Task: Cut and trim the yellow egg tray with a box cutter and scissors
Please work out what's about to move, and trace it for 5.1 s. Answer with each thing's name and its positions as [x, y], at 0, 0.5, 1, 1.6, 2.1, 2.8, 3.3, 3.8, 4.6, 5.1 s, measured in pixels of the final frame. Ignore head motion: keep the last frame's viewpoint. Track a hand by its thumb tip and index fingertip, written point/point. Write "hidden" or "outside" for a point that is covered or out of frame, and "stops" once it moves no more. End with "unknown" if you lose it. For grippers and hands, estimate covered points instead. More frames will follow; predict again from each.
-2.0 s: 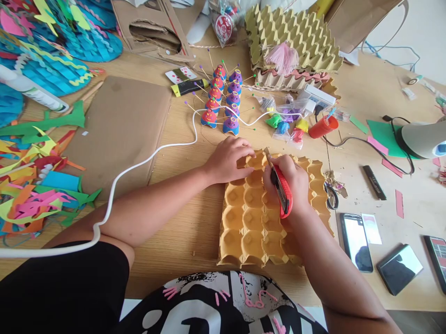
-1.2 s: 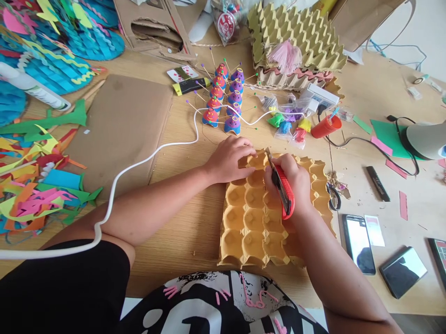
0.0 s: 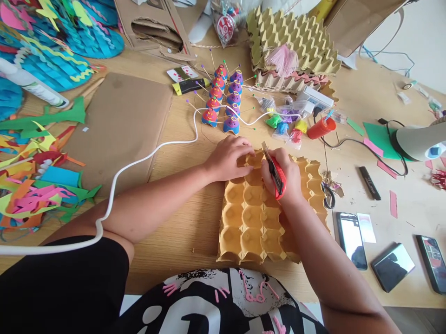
red box cutter: [275, 173] [282, 182] [291, 188] [284, 184] [303, 185] [305, 193] [297, 196] [312, 191] [303, 214] [284, 210]
left hand: [251, 167]/[253, 157] [254, 168]/[254, 158] [252, 168]/[254, 158] [254, 168]/[254, 157] [252, 168]/[253, 157] [253, 168]/[254, 157] [253, 168]/[254, 157] [255, 168]/[253, 167] stops
right hand: [264, 162]/[267, 160] [267, 167]/[271, 167] [273, 168]/[275, 166] [268, 168]/[271, 166] [280, 164]/[282, 162] [277, 172]/[282, 176] [275, 174]/[279, 179] [285, 163]/[285, 168] [280, 194]/[286, 185] [268, 194]/[275, 187]

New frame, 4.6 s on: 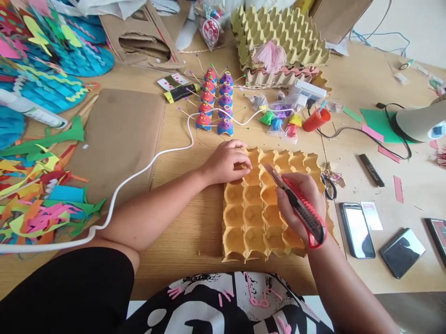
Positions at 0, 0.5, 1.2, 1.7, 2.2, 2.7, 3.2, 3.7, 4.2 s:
red box cutter: [301, 209] [283, 206] [283, 209] [281, 208] [277, 204] [276, 206] [277, 206] [278, 212] [282, 206]
right hand: [277, 191]/[282, 181] [266, 192]/[273, 184] [267, 192]/[270, 185] [266, 191]/[269, 187] [264, 190]/[265, 186] [265, 193]/[264, 188] [265, 193]/[264, 188] [266, 195]/[265, 192] [263, 191]/[268, 186]

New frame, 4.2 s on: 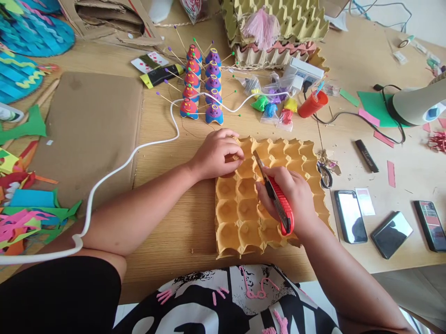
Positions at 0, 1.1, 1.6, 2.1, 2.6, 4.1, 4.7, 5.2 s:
red box cutter: [277, 198] [276, 192] [276, 192] [276, 190] [272, 188] [285, 204] [283, 203] [278, 201]

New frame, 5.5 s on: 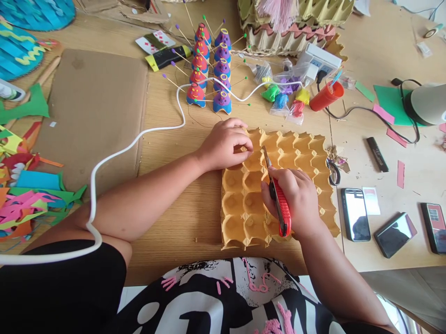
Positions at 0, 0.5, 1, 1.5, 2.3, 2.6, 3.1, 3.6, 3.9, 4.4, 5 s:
red box cutter: [279, 199] [280, 206] [294, 201] [289, 196] [281, 201] [281, 206] [297, 203] [286, 199] [280, 198] [283, 196] [278, 190]
right hand: [269, 181]/[267, 177] [267, 189]/[268, 184] [273, 182]/[278, 174] [269, 179]/[273, 171] [270, 184]/[268, 178] [268, 188]/[269, 185] [274, 183]/[280, 174] [267, 181]/[273, 174] [265, 183]/[268, 175] [265, 181]/[272, 172] [264, 177]/[268, 169]

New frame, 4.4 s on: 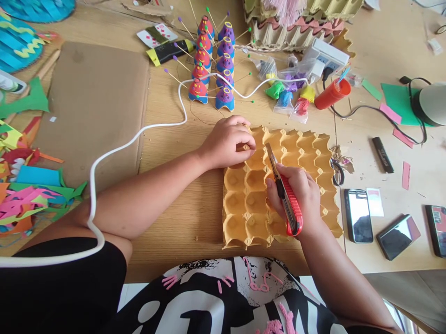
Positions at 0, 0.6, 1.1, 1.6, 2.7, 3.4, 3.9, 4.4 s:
red box cutter: [286, 196] [281, 190] [290, 188] [293, 190] [283, 194] [290, 188] [282, 185] [279, 182]
right hand: [268, 180]/[275, 171] [267, 176]/[271, 168] [270, 171]/[277, 166] [270, 170]/[277, 166] [267, 174]/[271, 171] [268, 171]/[275, 165] stops

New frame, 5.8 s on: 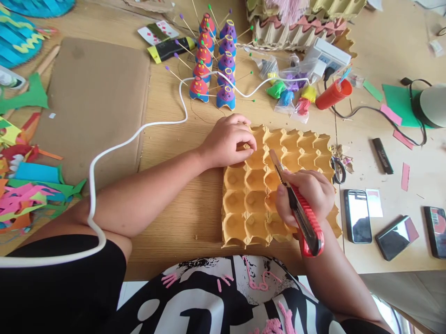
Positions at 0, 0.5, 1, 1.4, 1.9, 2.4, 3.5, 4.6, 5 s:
red box cutter: [301, 212] [294, 199] [287, 194] [289, 189] [284, 190] [284, 188] [291, 205] [294, 199] [288, 198]
right hand: [277, 186]/[280, 183] [275, 178]/[276, 172] [271, 176]/[275, 174] [270, 174]/[276, 169] [270, 174]/[275, 171] [269, 174]/[274, 167] [275, 184]/[276, 180] [276, 177]/[276, 173] [273, 179]/[274, 174]

